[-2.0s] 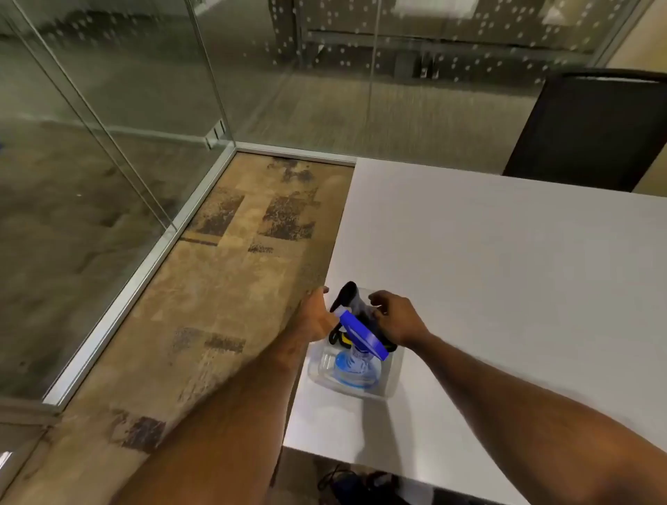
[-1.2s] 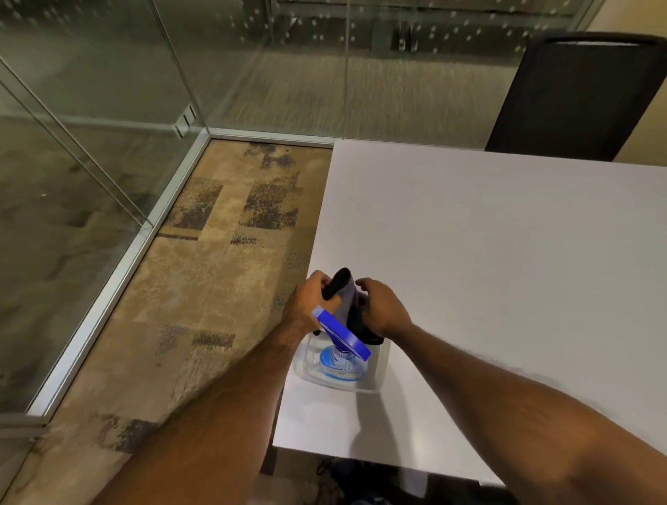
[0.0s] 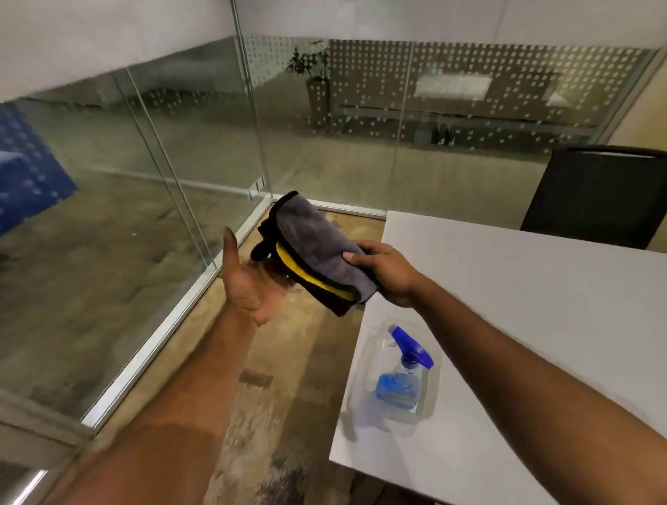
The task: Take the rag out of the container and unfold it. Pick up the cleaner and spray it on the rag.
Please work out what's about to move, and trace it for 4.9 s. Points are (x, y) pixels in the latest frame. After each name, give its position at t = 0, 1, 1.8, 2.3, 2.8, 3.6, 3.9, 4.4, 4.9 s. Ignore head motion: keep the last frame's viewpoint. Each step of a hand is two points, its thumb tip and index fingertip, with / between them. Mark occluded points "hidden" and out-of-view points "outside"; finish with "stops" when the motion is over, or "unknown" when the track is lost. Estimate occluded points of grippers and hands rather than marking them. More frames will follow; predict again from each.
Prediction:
gray and yellow rag: (316, 253) (279, 378) (271, 398) (253, 395) (254, 386) (237, 372) (231, 370) (216, 376) (210, 376)
spray bottle of blue cleaner: (403, 373) (403, 373) (403, 373) (403, 373) (401, 372) (376, 343) (341, 383) (318, 417) (320, 422)
left hand: (232, 227)/(282, 235) (250, 354)/(269, 344) (236, 403)/(256, 390) (228, 396)/(244, 381) (233, 378)/(251, 369) (216, 365)/(235, 354) (212, 364)/(231, 353) (193, 369)/(217, 361) (182, 369)/(208, 358)
right hand: (348, 256)/(337, 252) (270, 370)/(270, 354) (319, 359)/(316, 369) (424, 394)/(438, 390) (389, 364)/(395, 340) (356, 323)/(354, 309) (310, 370)/(300, 338) (279, 410)/(280, 389) (271, 407)/(279, 393)

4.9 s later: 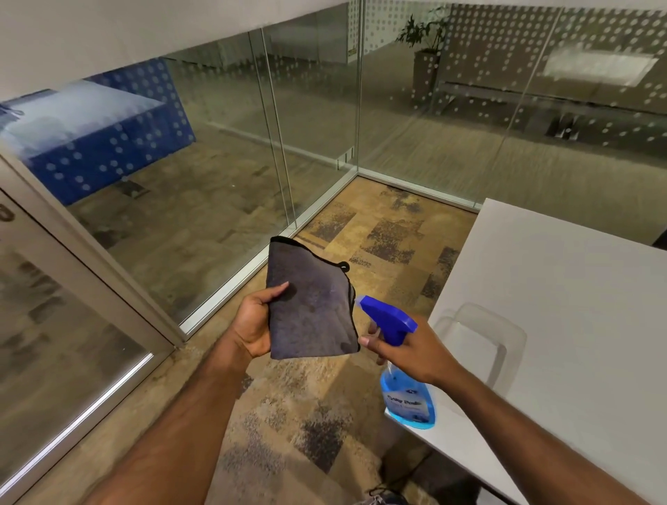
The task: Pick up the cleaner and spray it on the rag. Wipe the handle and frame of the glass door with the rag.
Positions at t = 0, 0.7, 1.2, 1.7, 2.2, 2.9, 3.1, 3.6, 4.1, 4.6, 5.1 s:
gray and yellow rag: (311, 301) (312, 302) (323, 304) (327, 311) (335, 320) (334, 325) (320, 321) (191, 333) (119, 326) (78, 251) (2, 209)
spray bottle of blue cleaner: (401, 365) (414, 356) (482, 325) (481, 353) (470, 351) (475, 354) (475, 354) (475, 354) (475, 354) hidden hidden
left hand: (292, 288)/(310, 287) (292, 288)/(310, 286) (303, 290)/(321, 286) (309, 297)/(328, 294) (320, 306)/(336, 306) (319, 310)/(334, 310) (298, 305)/(317, 307) (154, 310)/(179, 314) (71, 297)/(106, 303) (36, 235)/(50, 239) outside
right hand: (363, 337)/(369, 330) (393, 336)/(393, 314) (473, 308)/(471, 286) (477, 339)/(473, 319) (464, 342)/(472, 325) (397, 359)/(412, 352) (370, 322)/(352, 330) (231, 331)/(232, 321) (142, 311)/(137, 308) (82, 235)/(77, 241) (7, 195)/(5, 198)

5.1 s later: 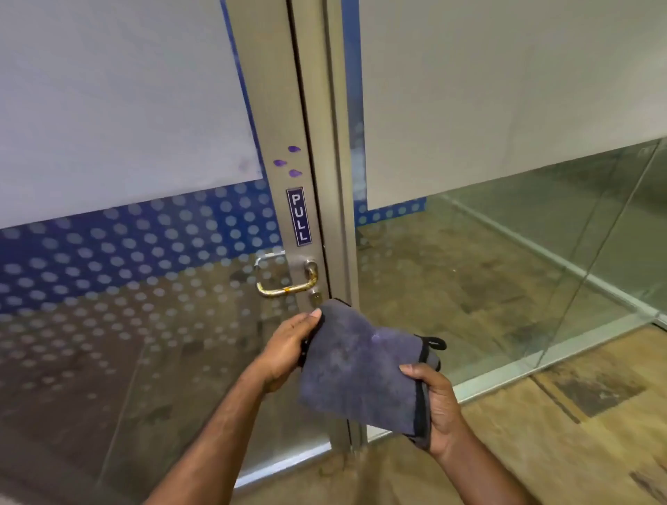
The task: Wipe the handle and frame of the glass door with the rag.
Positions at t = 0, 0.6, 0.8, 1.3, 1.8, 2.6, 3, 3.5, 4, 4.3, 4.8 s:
gray and yellow rag: (365, 372) (338, 194) (290, 150) (300, 166) (299, 177) (302, 182) (303, 196) (302, 199) (299, 204) (309, 220) (313, 235)
left hand: (322, 311)/(335, 323) (236, 207)/(234, 192) (228, 171)/(228, 146) (247, 156)/(235, 117) stops
right hand: (391, 374)/(373, 358) (311, 210)/(333, 191) (274, 186)/(282, 149) (282, 208)/(281, 162) (282, 216)/(277, 176) (285, 218)/(285, 169) (289, 223)/(297, 182) (288, 225)/(291, 179) (286, 231)/(287, 182) (299, 247)/(292, 207) (305, 264)/(300, 221)

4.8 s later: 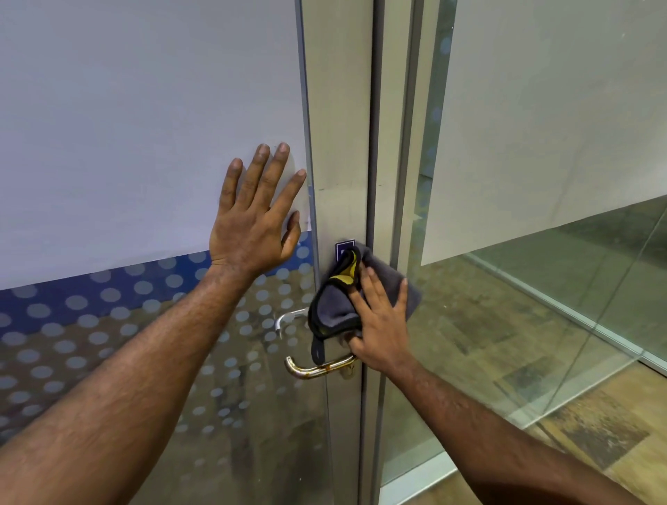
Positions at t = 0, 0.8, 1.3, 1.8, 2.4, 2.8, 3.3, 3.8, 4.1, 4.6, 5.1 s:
gray and yellow rag: (360, 297) (340, 265) (341, 274) (346, 287) (406, 329) (405, 366) (415, 373) (347, 362) (350, 366) (349, 359) (345, 357)
left hand: (295, 206)/(295, 159) (293, 215)/(300, 170) (299, 227)/(307, 184) (300, 229)/(308, 189) (304, 253)/(313, 211) (309, 266)/(320, 228) (308, 275)/(317, 238) (306, 274)/(316, 240) (309, 273)/(317, 239) (309, 272)/(317, 239) (308, 279)/(318, 239)
right hand: (348, 332)/(345, 280) (319, 302)/(320, 246) (324, 309)/(325, 253) (336, 320)/(329, 267) (412, 323)/(408, 319) (435, 346)/(423, 328) (402, 361)/(406, 338) (332, 371)/(329, 334) (344, 382)/(336, 352) (343, 383)/(346, 333) (341, 386)/(337, 333)

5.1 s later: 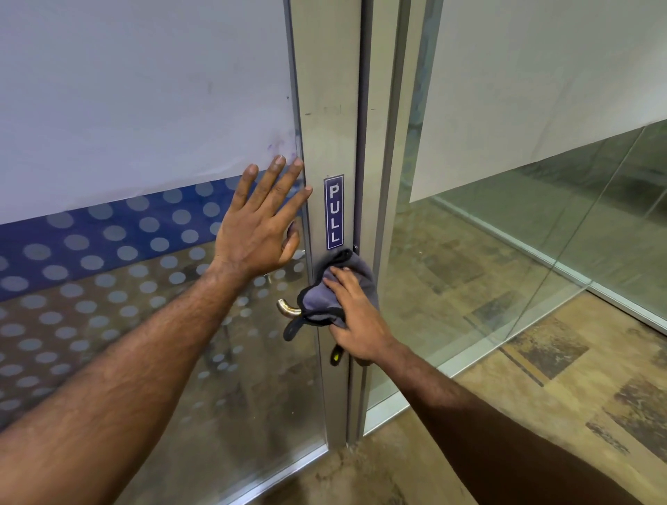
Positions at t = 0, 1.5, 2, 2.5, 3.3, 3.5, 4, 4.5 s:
gray and yellow rag: (337, 296) (338, 309) (332, 313) (324, 314) (321, 324) (326, 321) (320, 323) (322, 331)
left hand: (295, 219)/(305, 174) (286, 246)/(292, 210) (287, 250)/(294, 213) stops
right hand: (333, 323)/(327, 274) (344, 332)/(330, 283) (338, 329)/(331, 273) (327, 336)/(326, 278) (290, 352)/(292, 295) (310, 350)/(302, 292) (269, 333)/(292, 295) (281, 335)/(294, 297)

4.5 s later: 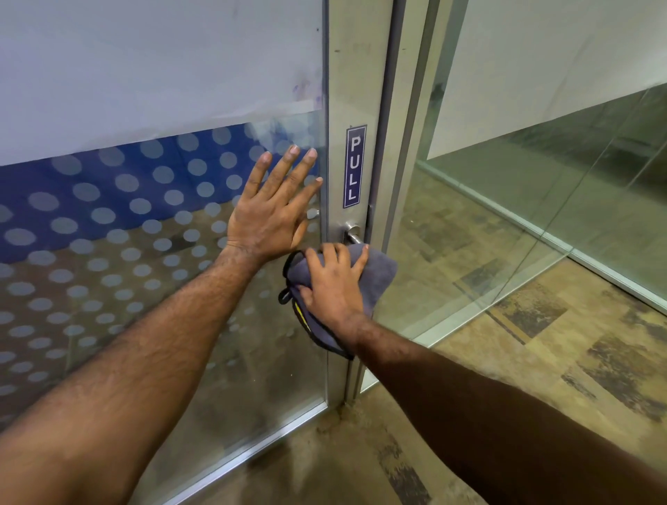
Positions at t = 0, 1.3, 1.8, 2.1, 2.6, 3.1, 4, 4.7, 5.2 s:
gray and yellow rag: (339, 289) (346, 277) (335, 281) (343, 281) (357, 269) (423, 300) (408, 333) (415, 310) (456, 318)
left hand: (303, 204)/(314, 168) (305, 205)/(315, 169) (307, 202)/(314, 170) (306, 202)/(314, 169) (305, 203)/(313, 168) (316, 216)/(319, 178) (436, 302)/(416, 276) (453, 277)/(444, 264) (407, 317)/(408, 301)
right hand: (298, 294)/(310, 256) (320, 282)/(327, 250) (309, 300)/(294, 259) (311, 301)/(293, 276) (336, 290)/(314, 276) (408, 295)/(389, 278) (408, 319)/(431, 264) (437, 307)/(433, 286) (482, 291)/(476, 284)

